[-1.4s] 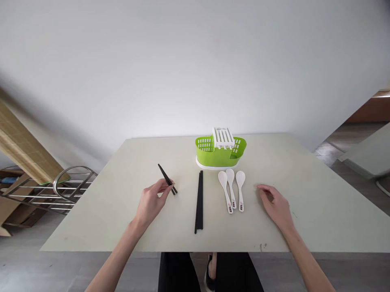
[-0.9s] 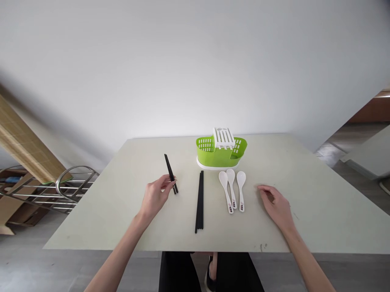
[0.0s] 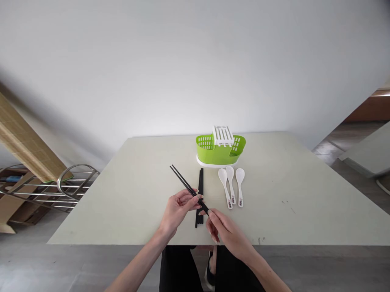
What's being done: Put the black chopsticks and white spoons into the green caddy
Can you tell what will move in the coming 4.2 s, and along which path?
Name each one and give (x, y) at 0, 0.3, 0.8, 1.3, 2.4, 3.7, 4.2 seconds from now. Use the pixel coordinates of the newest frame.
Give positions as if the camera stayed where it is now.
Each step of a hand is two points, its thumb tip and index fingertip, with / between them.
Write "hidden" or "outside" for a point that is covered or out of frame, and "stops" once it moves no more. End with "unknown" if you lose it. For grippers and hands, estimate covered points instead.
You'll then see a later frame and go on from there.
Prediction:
pair of black chopsticks: (191, 191) (193, 192) (198, 195) (174, 162) (166, 166) (158, 172) (183, 127)
left hand: (200, 196)/(199, 192) (195, 191)/(199, 194) (196, 188)/(197, 195) (170, 159)/(171, 163) (161, 164)/(163, 165) (152, 172)/(154, 171) (183, 123)/(181, 126)
right hand: (209, 211)/(205, 226) (213, 211)/(203, 215) (221, 214)/(209, 216) (246, 166)/(244, 150) (231, 167)/(229, 158) (262, 176)/(268, 167) (261, 177)/(264, 167)

